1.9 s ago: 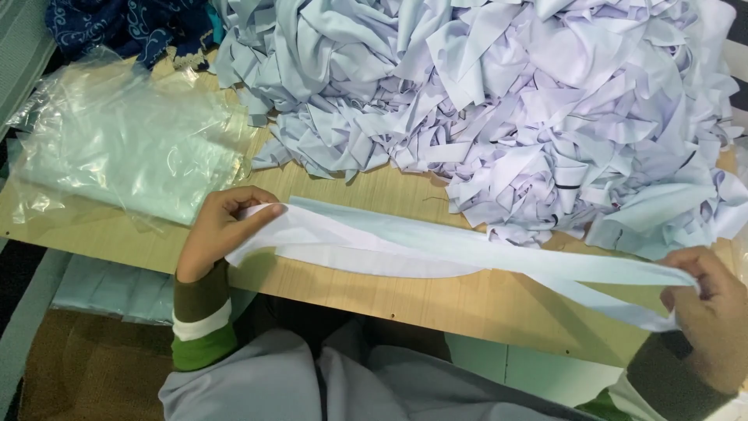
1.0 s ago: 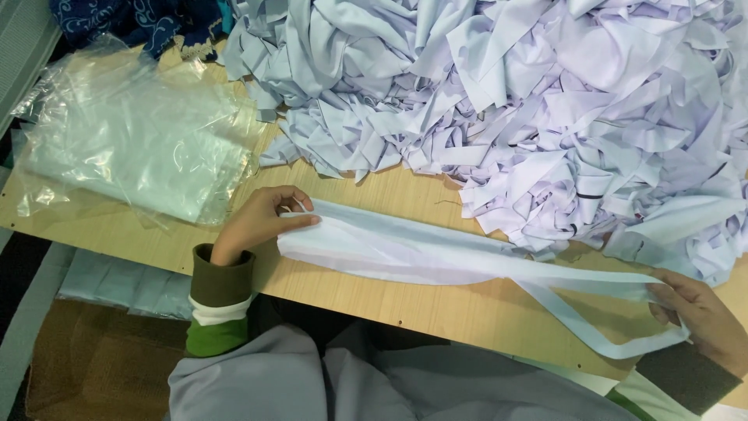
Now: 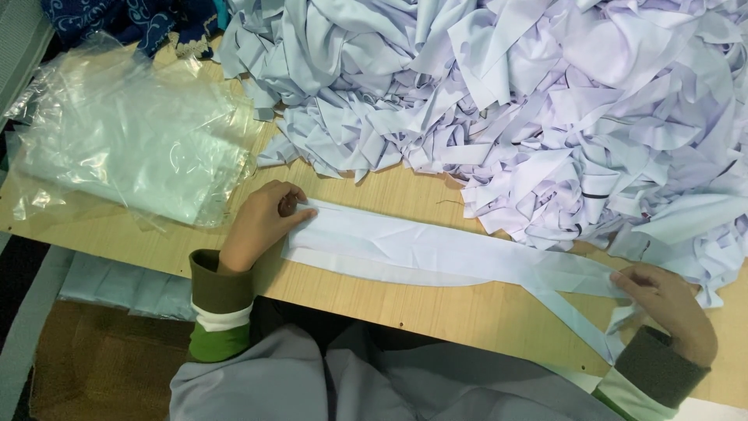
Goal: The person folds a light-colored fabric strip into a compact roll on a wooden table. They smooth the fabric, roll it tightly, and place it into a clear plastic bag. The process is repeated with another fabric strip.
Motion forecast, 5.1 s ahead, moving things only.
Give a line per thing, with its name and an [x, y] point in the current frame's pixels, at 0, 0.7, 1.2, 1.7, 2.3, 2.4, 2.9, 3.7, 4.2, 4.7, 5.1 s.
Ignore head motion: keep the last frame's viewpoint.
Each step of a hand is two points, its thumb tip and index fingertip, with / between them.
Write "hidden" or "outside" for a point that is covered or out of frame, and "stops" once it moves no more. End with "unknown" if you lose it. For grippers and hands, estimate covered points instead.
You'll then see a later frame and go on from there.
long pale lavender fabric strip: [479, 254] [444, 250] [430, 245] [428, 247] [434, 251] [430, 261] [397, 254] [379, 238] [371, 235] [368, 240] [371, 242]
left hand: [312, 213]/[303, 204] [342, 231]/[340, 220] [461, 315]/[470, 312] [468, 296]/[479, 293] [440, 291]/[432, 287] [420, 277]/[417, 271] [330, 253]/[333, 252] [306, 226]/[292, 210] [259, 221]/[241, 201] [237, 219]/[230, 197] [231, 221]/[228, 202]
right hand: [613, 276]/[618, 292] [511, 249]/[512, 253] [450, 235]/[451, 231] [449, 235]/[452, 230] [455, 239]/[451, 230] [456, 240]/[450, 232] [459, 240]/[448, 240] [460, 240]/[450, 239] [464, 240]/[451, 241] [480, 238]/[462, 215] [511, 246]/[513, 248]

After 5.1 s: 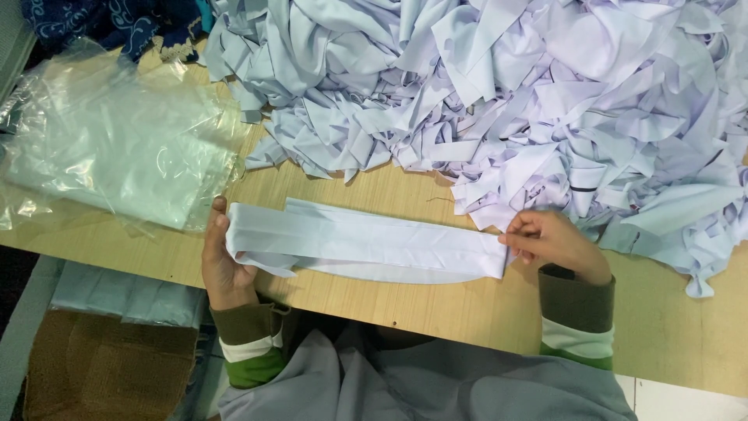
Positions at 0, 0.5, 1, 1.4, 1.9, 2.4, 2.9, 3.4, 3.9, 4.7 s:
left hand: [223, 222]/[220, 203] [199, 224]/[197, 208] [201, 220]/[200, 207] [311, 235]/[292, 211] [339, 259]/[354, 221] [308, 231]/[306, 214] [311, 236]/[301, 226] [303, 235]/[301, 226] [301, 236]/[295, 226] [293, 232]/[289, 223]
right hand: [503, 240]/[506, 243] [503, 247]/[509, 250] [490, 245]/[500, 257] [463, 253]/[466, 258] [419, 279]/[407, 259] [376, 288]/[364, 272] [348, 286]/[346, 279] [424, 229]/[443, 218] [439, 217]/[443, 227] [440, 221]/[434, 225]

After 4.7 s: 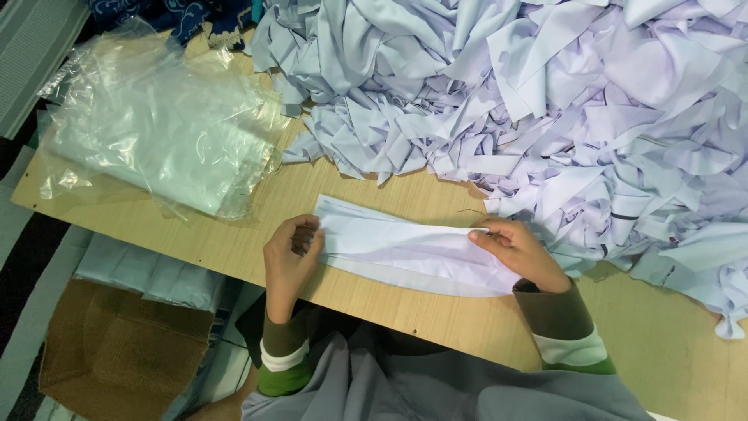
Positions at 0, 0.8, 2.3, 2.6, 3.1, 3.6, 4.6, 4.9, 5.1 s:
short tapered lavender fabric scrap: hidden hidden [356, 144] [365, 135] [385, 169] [432, 246] [389, 244] stops
left hand: [320, 230]/[316, 220] [320, 228]/[320, 221] [358, 202]/[357, 175] [365, 145]/[359, 128] [380, 146]/[382, 153] [426, 231]/[433, 236] [343, 231]/[340, 221] stops
right hand: [469, 233]/[461, 237] [471, 240]/[464, 242] [460, 225]/[463, 216] [462, 221]/[465, 214] [462, 221]/[464, 213] [451, 241]/[422, 230] [443, 264]/[436, 258] [452, 265]/[446, 259] [449, 266]/[443, 259]

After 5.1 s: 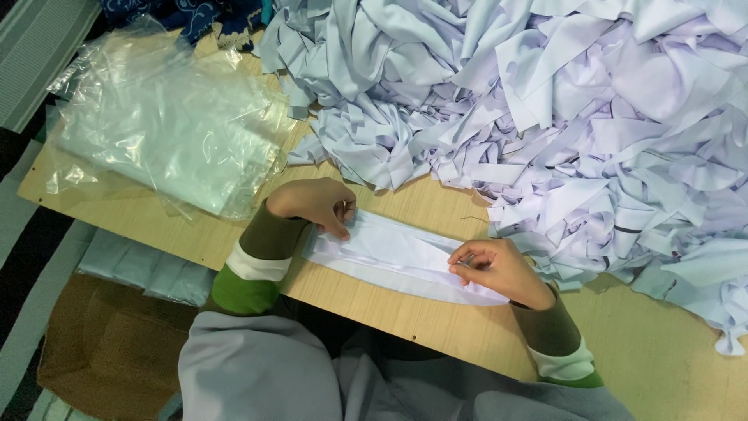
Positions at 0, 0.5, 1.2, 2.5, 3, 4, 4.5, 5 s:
long pale lavender fabric strip: [397, 158] [397, 158] [444, 196] [446, 236] [429, 236] [442, 243] [439, 228] [445, 233]
left hand: [345, 237]/[342, 222] [379, 179]/[378, 154] [395, 267]/[389, 253] [375, 250]/[383, 243] [402, 227]/[425, 186] [408, 279]/[419, 272] [416, 249]/[433, 248] [399, 293]/[435, 276]
right hand: [452, 271]/[447, 264] [460, 247]/[455, 238] [433, 258]/[445, 215] [479, 227]/[477, 223] [440, 284]/[431, 277] [468, 245]/[457, 209] [427, 305]/[400, 285] [462, 253]/[450, 217]

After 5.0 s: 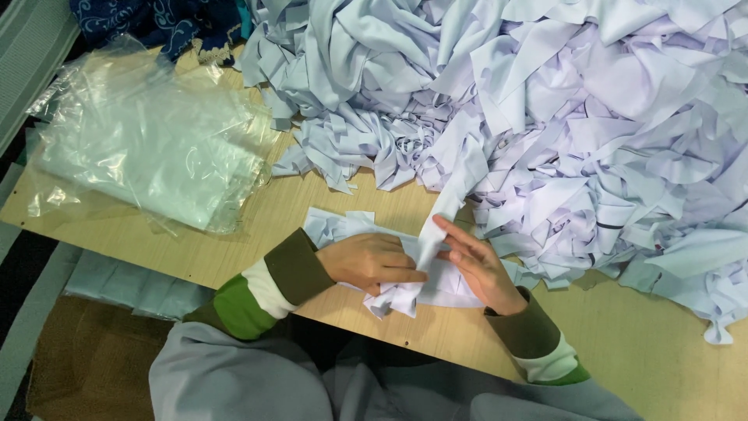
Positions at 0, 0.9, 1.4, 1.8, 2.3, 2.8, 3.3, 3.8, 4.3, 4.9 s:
long pale lavender fabric strip: [432, 236] [440, 243] [447, 216] [428, 202] [464, 241] [465, 238] [494, 244] [494, 240] [490, 257] [492, 255]
left hand: [390, 298]/[425, 279] [386, 214]/[384, 219] [360, 186]/[344, 199] [318, 167]/[298, 178] [365, 246]/[339, 217] [357, 214]/[360, 192] [353, 205]/[354, 197] [347, 215]/[345, 211] [356, 231]/[356, 230] [348, 226]/[351, 223]
right hand: [450, 255]/[438, 220] [511, 264]/[500, 269] [551, 241]/[542, 226] [542, 249]/[539, 263] [579, 254]/[588, 279] [584, 264]/[582, 275] [645, 282]/[636, 287] [647, 274]/[647, 283] [616, 279]/[618, 294] [632, 276]/[644, 300]

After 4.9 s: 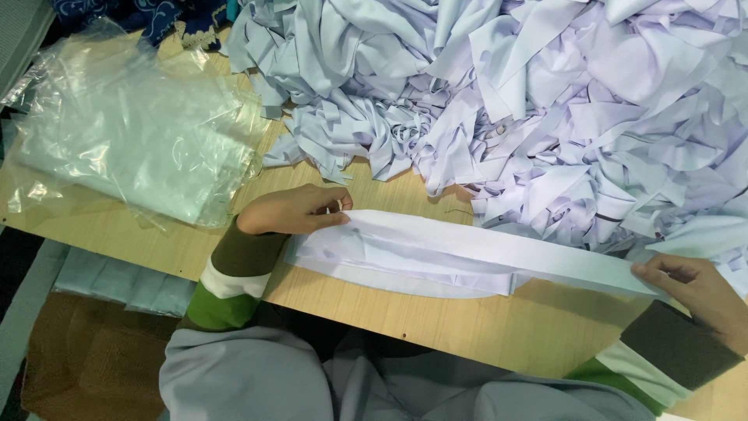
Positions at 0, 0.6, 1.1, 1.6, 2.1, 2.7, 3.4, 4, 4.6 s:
left hand: [345, 218]/[347, 215] [331, 215]/[328, 213] [328, 216]/[326, 213] [326, 217]/[322, 218] [341, 221]/[337, 205] [318, 226]/[319, 227] [292, 245]/[307, 215] [312, 229]/[279, 240] [321, 198]/[297, 199]
right hand: [632, 266]/[643, 290] [636, 291]/[642, 269] [619, 268]/[631, 257] [610, 281]/[619, 269] [613, 256]/[615, 253] [612, 256]/[614, 252] [630, 249]/[625, 234] [629, 257]/[628, 237] [631, 265]/[632, 243]

